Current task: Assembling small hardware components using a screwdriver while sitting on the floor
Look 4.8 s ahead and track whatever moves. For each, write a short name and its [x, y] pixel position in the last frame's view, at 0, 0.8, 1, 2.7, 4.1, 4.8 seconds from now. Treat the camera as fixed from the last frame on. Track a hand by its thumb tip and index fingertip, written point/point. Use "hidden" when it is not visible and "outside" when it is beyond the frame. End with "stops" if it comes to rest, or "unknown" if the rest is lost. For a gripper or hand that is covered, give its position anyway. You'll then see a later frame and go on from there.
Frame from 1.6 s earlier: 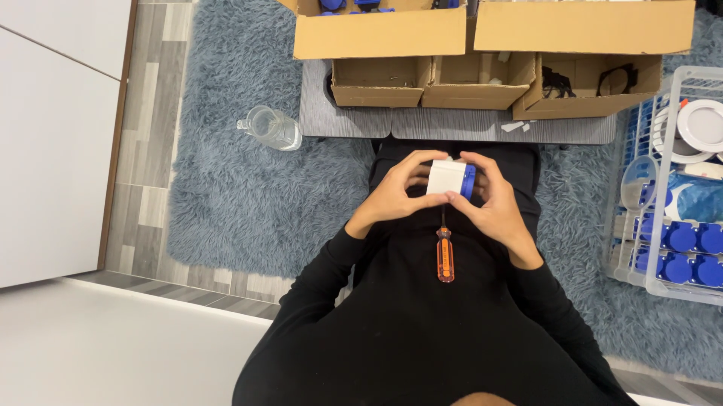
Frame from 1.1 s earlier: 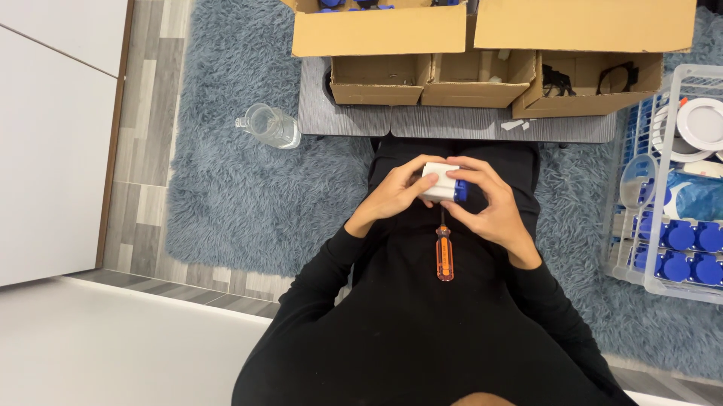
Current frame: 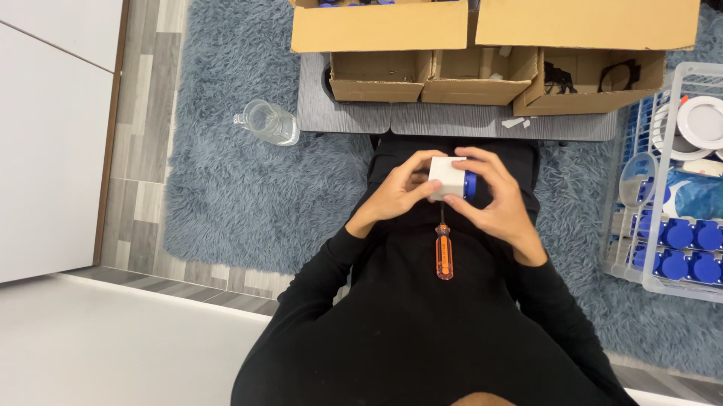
white socket box with blue cap: [452, 179] [457, 179] [451, 175] [699, 220] [670, 203] [670, 203]
left hand: [439, 183]/[444, 153] [446, 204]/[448, 162] [443, 203]/[442, 159] [446, 177]/[453, 158] unknown

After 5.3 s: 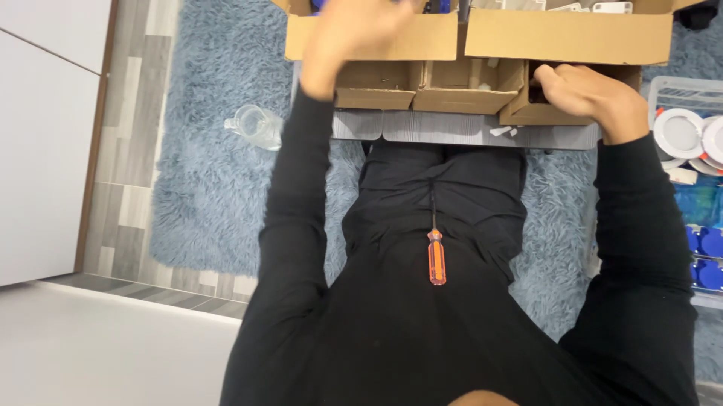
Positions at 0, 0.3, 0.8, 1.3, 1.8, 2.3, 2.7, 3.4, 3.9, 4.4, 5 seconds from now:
blue socket cover with black insert: hidden [422, 115] [432, 139] [446, 141] [449, 138] [449, 138] [450, 140] stops
black rubber gasket: hidden hidden [565, 86] [533, 121] [451, 161] [453, 148] [450, 137] [451, 138] [450, 140] [451, 146] [449, 146]
left hand: outside [428, 141]/[422, 113] [426, 156]/[432, 152] [444, 159]/[445, 152] [441, 167]/[446, 161] [440, 156]/[443, 152] [437, 147]/[442, 142] [435, 148]/[441, 147] [436, 152]/[437, 152] [448, 167]/[442, 130] [448, 168]/[441, 127]
right hand: [548, 72]/[565, 99] [533, 76]/[538, 88] [567, 80]/[564, 76] [548, 119]/[551, 117] [465, 163]/[458, 161] [465, 153]/[465, 147] [466, 143]/[465, 140] [463, 145]/[462, 146] [464, 151]/[461, 151] [467, 155]/[464, 151] [466, 159]/[462, 153]

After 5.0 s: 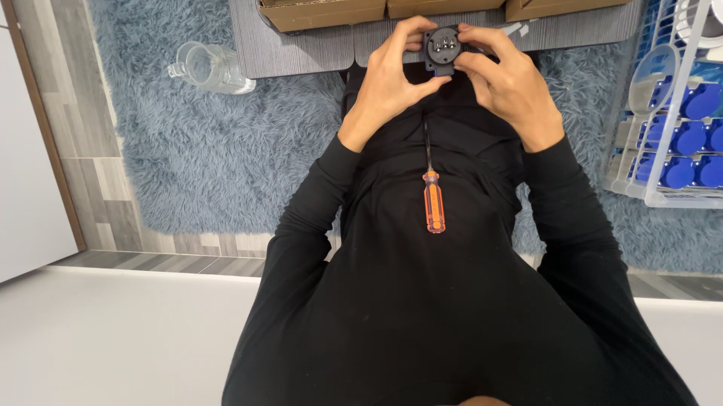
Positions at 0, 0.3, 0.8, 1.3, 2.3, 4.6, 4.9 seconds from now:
blue socket cover with black insert: [442, 50] [442, 52] [445, 55] [448, 63] [452, 74] [436, 78] [414, 71]
black rubber gasket: [443, 52] [442, 54] [444, 58] [448, 66] [452, 76] [437, 79] [418, 70]
left hand: [444, 83]/[430, 25] [440, 82]/[431, 25] [444, 78]/[435, 26] [448, 81]/[443, 37] [444, 99]/[442, 48] [448, 111]/[422, 46] [422, 109]/[403, 43]
right hand: [465, 67]/[459, 61] [459, 70]/[459, 65] [469, 42]/[468, 31] [470, 45]/[473, 33] [473, 53]/[477, 42] unknown

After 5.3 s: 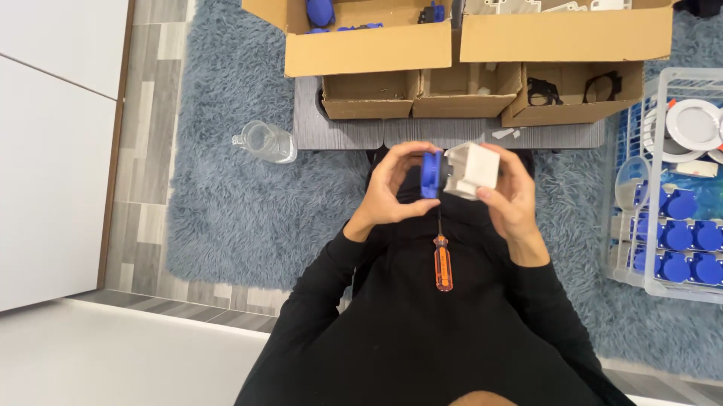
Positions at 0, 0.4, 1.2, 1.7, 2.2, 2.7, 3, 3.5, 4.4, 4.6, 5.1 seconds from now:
blue socket cover with black insert: [433, 175] [439, 178] [443, 183] [449, 189] [434, 199] [425, 162] [434, 159] [442, 154] [440, 151] [441, 150] [434, 148]
white socket housing: [472, 170] [470, 177] [473, 182] [476, 184] [437, 175] [425, 140] [434, 137] [437, 135] [436, 130] stops
small white plug: hidden hidden hidden hidden hidden hidden hidden hidden hidden [446, 93] [465, 132]
left hand: [444, 206]/[431, 146] [447, 208]/[437, 152] [448, 212]/[444, 159] [447, 215]/[449, 168] [439, 219]/[435, 158] [436, 171]/[416, 134] [441, 168]/[422, 132] [449, 165]/[425, 129] [447, 162]/[425, 128] [447, 160]/[424, 126] [444, 156]/[424, 124]
right hand: [474, 194]/[487, 147] [472, 200]/[480, 152] [470, 205]/[480, 154] [478, 203]/[479, 157] [457, 181]/[454, 164] [454, 100]/[461, 96] [447, 87]/[462, 109] [445, 89]/[467, 107] [433, 81]/[464, 106] [444, 94]/[453, 89] [463, 140]/[463, 119]

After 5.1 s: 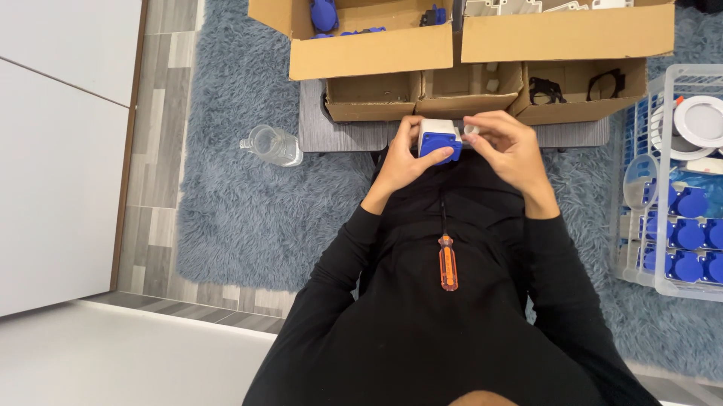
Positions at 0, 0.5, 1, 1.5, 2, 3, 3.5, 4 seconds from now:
blue socket cover with black insert: [439, 148] [437, 145] [439, 147] [450, 167] [457, 180] [429, 144] [437, 142] [444, 141]
white socket housing: [437, 126] [435, 126] [438, 128] [447, 144] [455, 156] [431, 130] [436, 140] [443, 140]
left hand: [449, 155]/[429, 124] [447, 150]/[428, 125] [449, 152]/[429, 124] [462, 180]/[435, 132] [465, 193]/[443, 139] [440, 149]/[428, 119] [454, 161]/[437, 122] [459, 163]/[443, 124]
right hand: [468, 139]/[467, 119] [466, 144]/[464, 130] [463, 147]/[465, 133] [471, 142]/[466, 145] [489, 136]/[485, 177] unknown

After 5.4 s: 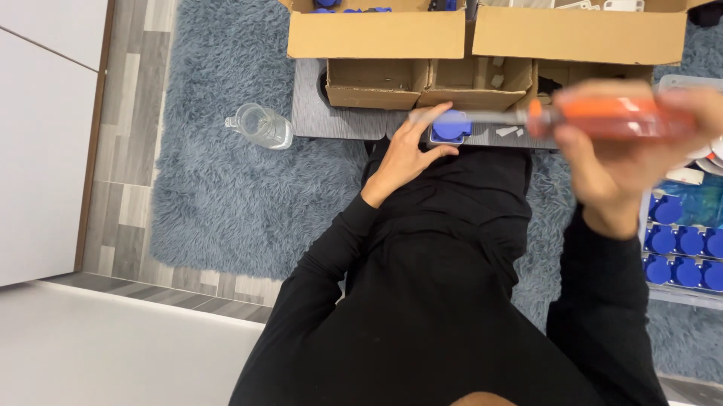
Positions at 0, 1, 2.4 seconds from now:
orange-handled screwdriver: [576, 117] [477, 72] [560, 82]
left hand: [459, 155]/[451, 105] [443, 135]/[436, 102] [395, 93]/[390, 82]
right hand: [557, 109]/[657, 98] [470, 76]/[503, 55] [590, 79]/[646, 62]

